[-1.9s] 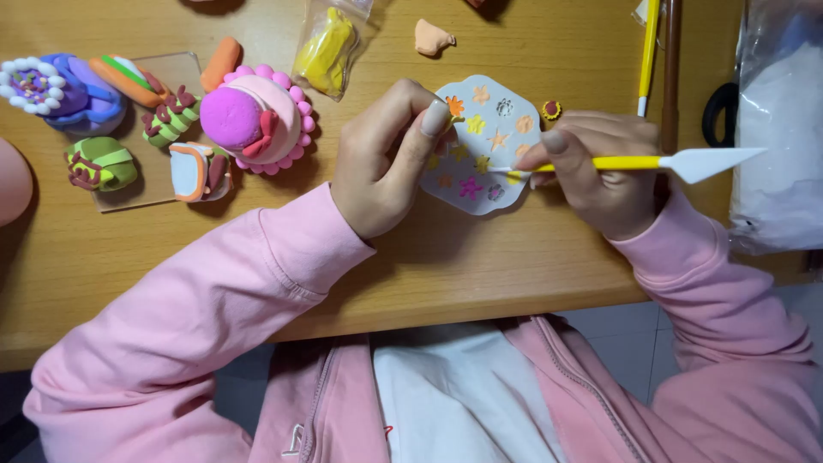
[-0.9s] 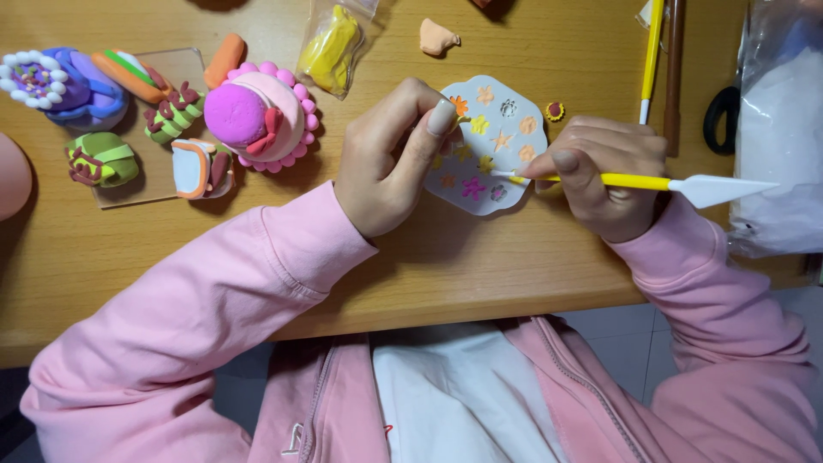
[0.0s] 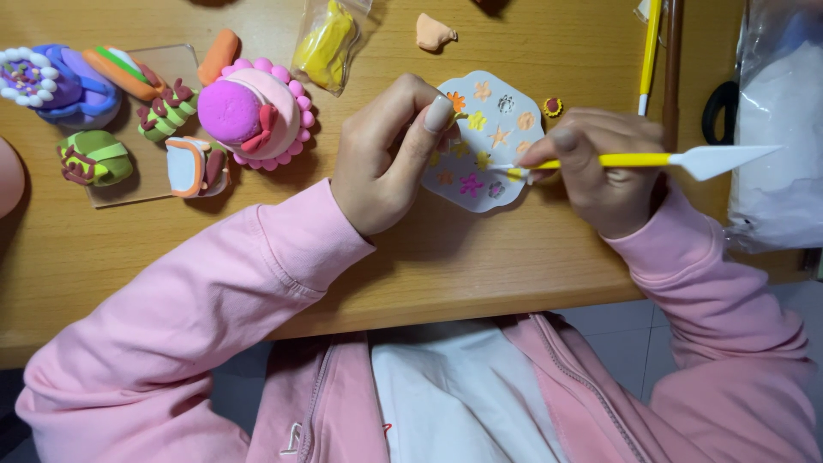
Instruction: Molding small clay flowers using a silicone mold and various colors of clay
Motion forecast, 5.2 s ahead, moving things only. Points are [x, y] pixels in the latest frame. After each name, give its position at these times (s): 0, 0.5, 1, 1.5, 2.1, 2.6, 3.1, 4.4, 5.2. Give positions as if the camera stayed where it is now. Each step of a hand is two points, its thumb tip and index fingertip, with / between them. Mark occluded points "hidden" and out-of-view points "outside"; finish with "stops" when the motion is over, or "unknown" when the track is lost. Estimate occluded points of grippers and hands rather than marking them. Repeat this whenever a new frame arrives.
yellow sculpting tool with white blade: [630, 161] [622, 166] [616, 167] [621, 140] [612, 172] [614, 181] [621, 177] [609, 175] [608, 176]
right hand: [566, 133]/[527, 160] [554, 134]/[522, 161] [553, 137]/[517, 155] [557, 104]/[521, 143] [536, 139]/[520, 163] [540, 157]/[519, 171] [555, 151]/[519, 165] [540, 151]/[512, 168] [530, 150]/[512, 168]

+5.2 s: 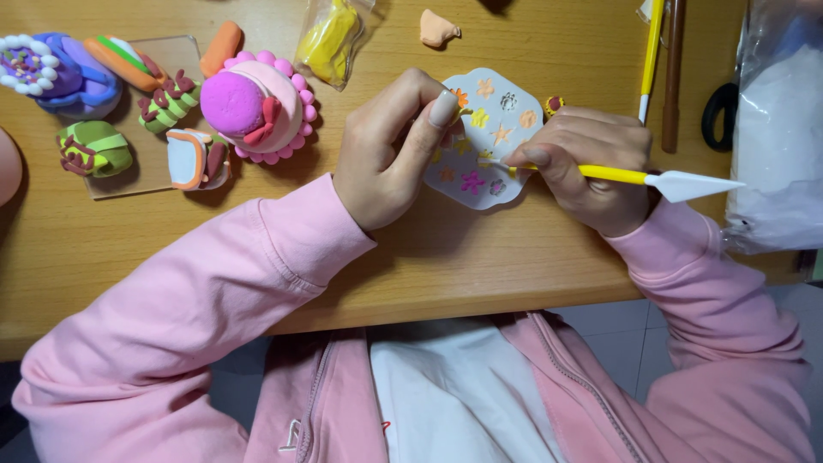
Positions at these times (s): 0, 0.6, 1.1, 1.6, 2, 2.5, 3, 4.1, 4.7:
yellow sculpting tool with white blade: [610, 174] [618, 169] [614, 171] [622, 171] [646, 165] [635, 177] [634, 175] [695, 120] [653, 90]
left hand: [445, 103]/[447, 131] [444, 104]/[447, 131] [444, 103]/[446, 132] [444, 105]/[449, 129] [448, 99]/[455, 116] [429, 61]/[428, 56] [436, 85]/[448, 62] [458, 114]/[481, 90] [455, 91]/[467, 78]
right hand: [533, 146]/[513, 165] [554, 144]/[513, 163] [540, 144]/[515, 166] [554, 141]/[516, 161] [579, 128]/[537, 155] [569, 146]/[530, 162] [562, 144]/[529, 158] [642, 113]/[594, 156] [606, 107]/[563, 104]

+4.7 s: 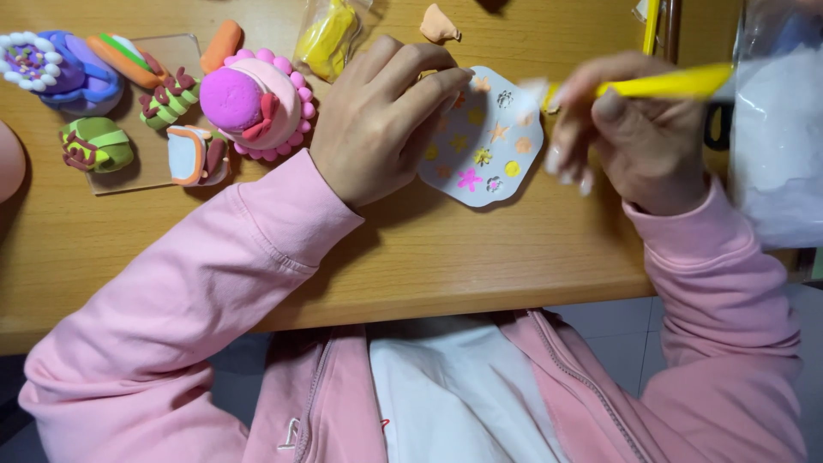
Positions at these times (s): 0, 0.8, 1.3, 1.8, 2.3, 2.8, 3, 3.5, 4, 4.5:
yellow sculpting tool with white blade: [649, 86] [569, 210] [582, 203] [570, 215] [580, 210] [657, 182] [710, 149] [721, 146] [729, 131] [617, 131]
left hand: [453, 88]/[465, 75] [451, 89]/[465, 75] [450, 89]/[463, 76] [448, 91]/[462, 78] [448, 98]/[465, 83] [480, 143]/[487, 135] [500, 137]/[491, 134] [484, 152]/[482, 149] [478, 161]/[491, 154] [523, 94]/[485, 86]
right hand: [602, 103]/[561, 101] [514, 193]/[513, 180] [526, 191]/[517, 181] [517, 197]/[514, 180] [524, 185]/[523, 177] [581, 157]/[568, 166] [662, 128]/[632, 134] [680, 132]/[640, 132] [686, 114]/[643, 121] [557, 130]/[543, 134]

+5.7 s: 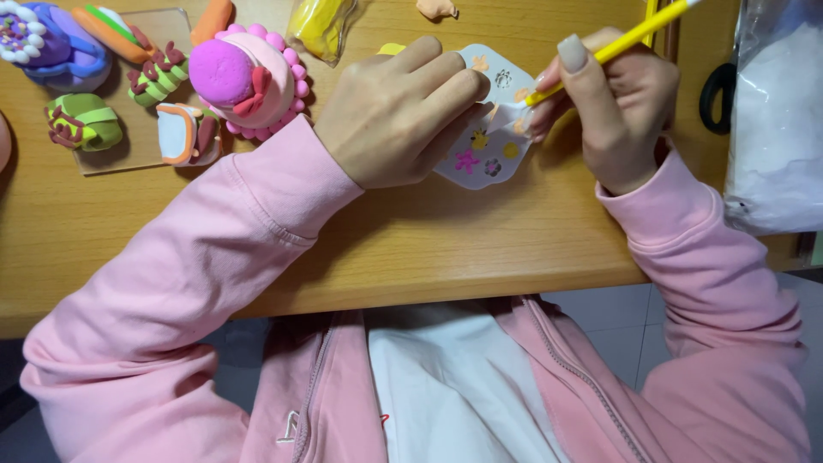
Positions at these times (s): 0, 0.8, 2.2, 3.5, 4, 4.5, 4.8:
yellow sculpting tool with white blade: [611, 50] [598, 127] [644, 46] [571, 45] [590, 46] [581, 165] [616, 156]
left hand: [486, 101]/[464, 96] [482, 98]/[459, 99] [479, 134]/[480, 124] [398, 32]/[417, 17] [418, 40]/[424, 29] unknown
right hand: [567, 46]/[548, 84] [538, 119]/[526, 124] [653, 13]/[599, 61] [537, 40]/[519, 84] [561, 31]/[537, 81] [526, 148]/[523, 150] [553, 137]/[543, 139]

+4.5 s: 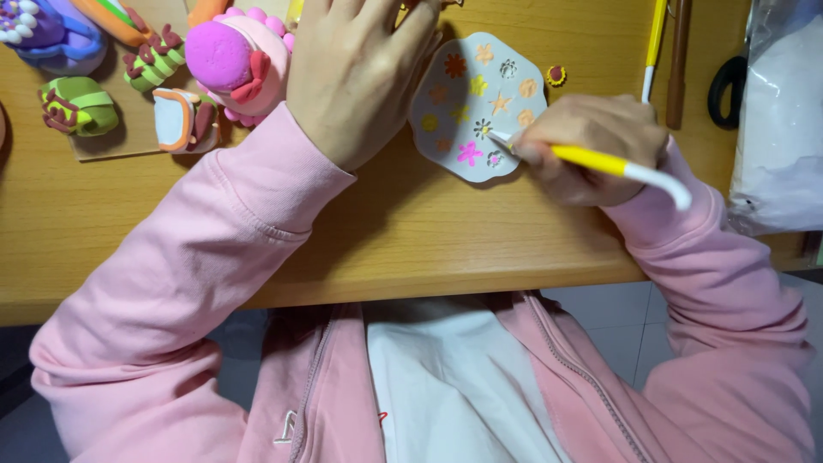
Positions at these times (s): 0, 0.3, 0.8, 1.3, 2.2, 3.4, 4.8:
yellow sculpting tool with white blade: [585, 158] [622, 148] [691, 98] [705, 85] [697, 86] [687, 83] [573, 117]
yellow clay lump: [398, 42] [398, 42] [398, 42] [398, 42] [398, 42] [398, 42] [524, 145]
right hand: [529, 140]/[526, 143] [557, 129]/[547, 131] [649, 85]/[613, 87] [657, 71]/[615, 75] [636, 75]/[600, 81] [618, 72]/[588, 78] [540, 163]/[518, 103]

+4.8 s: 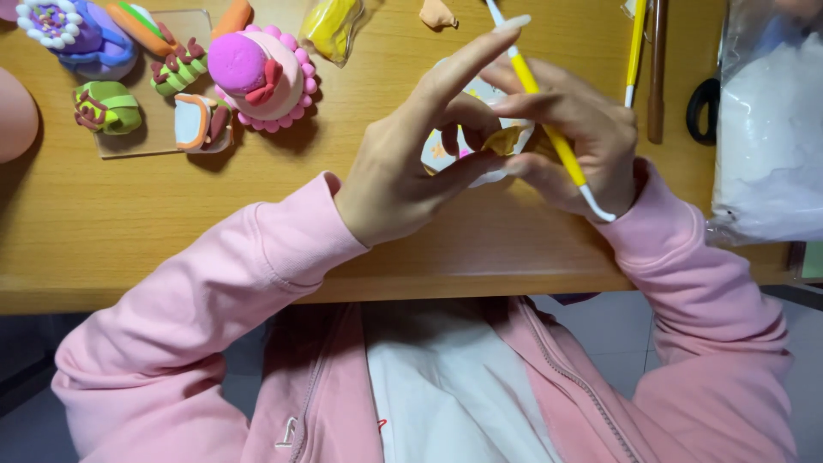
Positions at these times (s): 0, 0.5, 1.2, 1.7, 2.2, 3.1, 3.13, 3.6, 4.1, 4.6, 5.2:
white silicone flower mold: [471, 123] [471, 123] [471, 123] [471, 123] [471, 123] [468, 124] [468, 123] [478, 113] [497, 163] [494, 178] [511, 165]
yellow sculpting tool with white blade: [545, 113] [586, 89] [596, 68] [580, 63] [614, 57] [558, 41] stops
yellow clay lump: [504, 139] [538, 93] hidden hidden hidden [382, 76] stops
left hand: [510, 154]/[497, 39] [518, 90]/[518, 7] [548, 110]/[569, 88] [529, 114]/[499, 107] [400, 57]/[406, 58] [355, 66]/[385, 3] [357, 65]/[390, 5] [442, 94]/[451, 94] [466, 140]/[463, 147] [471, 160]/[475, 161] [473, 163]/[471, 158]
right hand: [519, 156]/[500, 105] [530, 121]/[531, 93] [545, 113]/[546, 91] [511, 124]/[527, 53] [612, 16]/outside [447, 193]/[475, 66] [446, 191]/[475, 68] [455, 185]/[505, 71] [478, 202]/[492, 91] [479, 190]/[486, 121] [475, 160]/[496, 131]

